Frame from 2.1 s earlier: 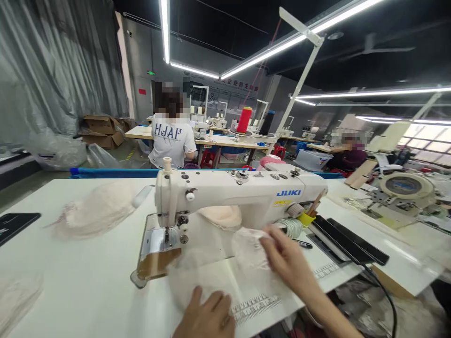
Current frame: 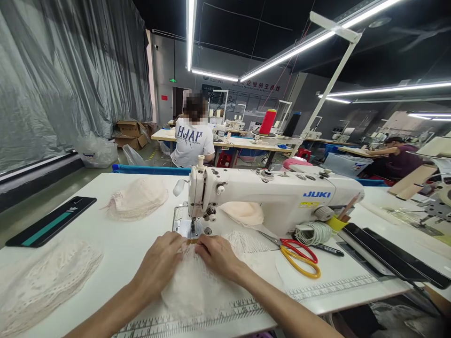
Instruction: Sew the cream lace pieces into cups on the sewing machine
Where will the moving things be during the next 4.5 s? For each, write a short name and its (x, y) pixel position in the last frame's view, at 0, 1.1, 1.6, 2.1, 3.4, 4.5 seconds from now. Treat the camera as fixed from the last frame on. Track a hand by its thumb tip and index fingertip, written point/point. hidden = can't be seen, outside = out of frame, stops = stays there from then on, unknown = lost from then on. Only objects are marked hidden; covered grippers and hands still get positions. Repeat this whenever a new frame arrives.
cream lace cup piece with sheer mesh lining: (192, 277) (194, 240) (194, 235) (194, 236) (193, 228) (191, 223)
left hand: (181, 250)/(191, 248) (186, 221)/(185, 228) (187, 241)/(191, 251) (192, 240)/(194, 246) (195, 240)/(200, 235) (191, 236)/(193, 241)
right hand: (199, 245)/(201, 250) (197, 242)/(199, 228) (201, 249)/(199, 252) (199, 246)/(199, 249) (193, 258)/(199, 238) (198, 242)/(198, 238)

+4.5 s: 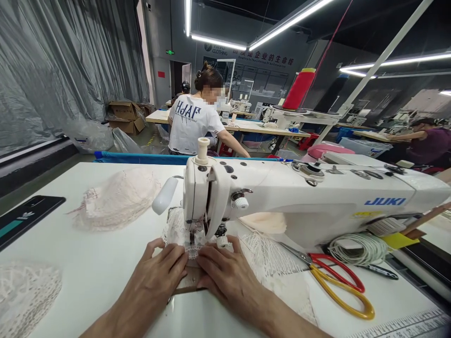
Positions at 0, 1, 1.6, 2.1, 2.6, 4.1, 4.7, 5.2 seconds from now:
cream lace cup piece with sheer mesh lining: (186, 240) (173, 256) (152, 322) (146, 316) (145, 321) (159, 306) (168, 253) (159, 241)
left hand: (185, 263)/(190, 265) (130, 288)/(165, 289) (178, 275)/(206, 272) (169, 259)/(176, 252) (171, 258)/(178, 250) (170, 266)/(177, 271) (178, 241)/(184, 253) (186, 252)/(195, 254)
right hand: (197, 274)/(196, 264) (190, 286)/(195, 266) (198, 303)/(191, 304) (196, 296)/(190, 302) (196, 294)/(190, 303) (190, 298)/(186, 286) (186, 301)/(191, 262) (188, 295)/(190, 263)

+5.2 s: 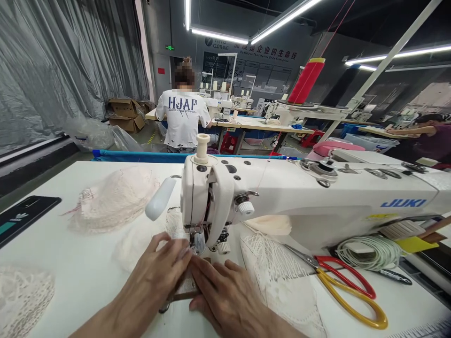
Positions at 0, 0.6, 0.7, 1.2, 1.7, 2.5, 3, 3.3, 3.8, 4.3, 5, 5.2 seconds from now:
cream lace cup piece with sheer mesh lining: (156, 244) (157, 238) (156, 237) (156, 236) (120, 256) hidden hidden hidden hidden hidden hidden hidden
left hand: (185, 256)/(195, 258) (188, 262)/(195, 260) (183, 260)/(194, 254) (143, 250)/(157, 235) (105, 277)/(112, 295) unknown
right hand: (187, 303)/(189, 268) (190, 296)/(191, 269) (191, 294)/(192, 269) (195, 281)/(190, 268) (138, 337)/(137, 286) unknown

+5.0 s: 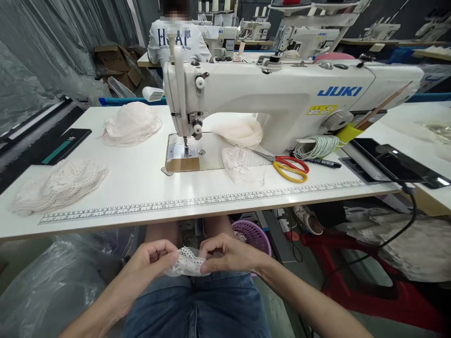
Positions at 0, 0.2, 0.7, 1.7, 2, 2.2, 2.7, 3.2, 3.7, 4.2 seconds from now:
cream lace cup piece with sheer mesh lining: (187, 262) (202, 256) (240, 246) (252, 242) (215, 243) (189, 244) (172, 253) (174, 245) (177, 247) (155, 232)
left hand: (185, 250)/(182, 263) (199, 245)/(195, 258) (240, 234)/(234, 245) (255, 237)/(250, 245) (223, 246)/(218, 249) (196, 243)/(195, 247) (173, 245)/(176, 253) (163, 245)/(171, 248) (158, 263)/(177, 254) (154, 212)/(156, 222)
right hand: (200, 276)/(199, 271) (220, 266)/(217, 266) (253, 263)/(249, 258) (254, 242)/(257, 247) (222, 246)/(231, 249) (195, 244)/(208, 246) (173, 245)/(183, 250) (185, 241)/(182, 244) (190, 242)/(181, 244) (165, 217)/(174, 218)

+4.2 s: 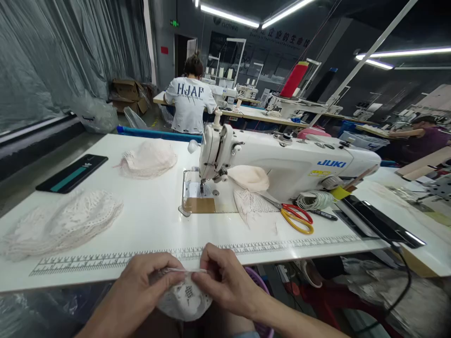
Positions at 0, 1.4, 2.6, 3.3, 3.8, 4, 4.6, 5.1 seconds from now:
cream lace cup piece with sheer mesh lining: (185, 295) (195, 202) (193, 193) (189, 188) (187, 183) (185, 182) (213, 211) (206, 208)
left hand: (183, 268)/(182, 280) (204, 192)/(210, 196) (199, 184)/(200, 194) (205, 191)/(209, 195) (207, 188)/(208, 195) (203, 186)/(204, 194) (204, 197)/(203, 199) (189, 196)/(202, 200)
right hand: (194, 274)/(204, 277) (213, 205)/(209, 204) (206, 210)/(206, 199) (208, 207)/(207, 199) (206, 206)/(208, 201) (206, 206)/(208, 202) (216, 200)/(215, 207) (206, 211)/(211, 210)

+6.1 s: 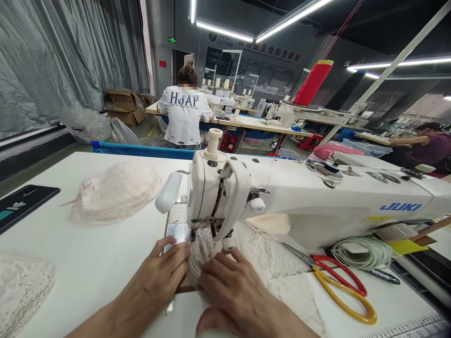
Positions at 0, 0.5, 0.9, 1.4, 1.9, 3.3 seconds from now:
cream lace cup piece with sheer mesh lining: (202, 255) (202, 251) (202, 250) (202, 241) (204, 240) hidden
left hand: (186, 264)/(196, 266) (185, 262)/(195, 263) (190, 267)/(198, 266) (190, 259)/(202, 251) (186, 258)/(198, 248) unknown
right hand: (189, 331)/(206, 292) (202, 283)/(198, 289) (196, 291)/(203, 294) (189, 292)/(198, 251) (189, 312)/(197, 261) unknown

